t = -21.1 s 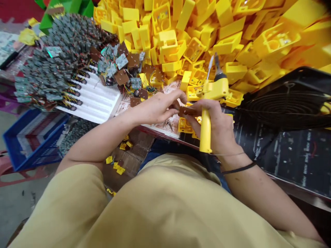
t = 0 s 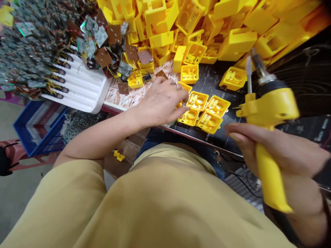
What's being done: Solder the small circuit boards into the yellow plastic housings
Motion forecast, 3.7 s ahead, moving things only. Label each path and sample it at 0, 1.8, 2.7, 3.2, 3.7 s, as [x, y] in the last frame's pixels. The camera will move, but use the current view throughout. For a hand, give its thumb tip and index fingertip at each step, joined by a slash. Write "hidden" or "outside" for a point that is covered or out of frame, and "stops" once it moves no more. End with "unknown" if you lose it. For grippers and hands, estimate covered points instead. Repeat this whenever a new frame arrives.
yellow soldering gun: hidden [252, 142] [251, 140] [260, 139] [258, 137]
yellow plastic housing: [218, 105] [201, 103] [201, 104] [201, 106] [199, 106]

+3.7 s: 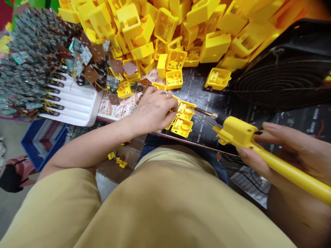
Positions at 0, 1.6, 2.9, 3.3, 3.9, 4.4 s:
yellow soldering gun: [243, 136] [223, 135] hidden hidden [259, 115] [270, 113]
grey-green wired circuit board: hidden hidden hidden [96, 21] [177, 113] [200, 129]
left hand: [175, 111]/[172, 112] [179, 99]/[176, 105] [142, 82]/[143, 84] [106, 38]/[107, 46] [180, 114]/[176, 101] [181, 134]/[191, 117]
right hand: [237, 146]/[261, 121] [214, 144]/[222, 145] unknown

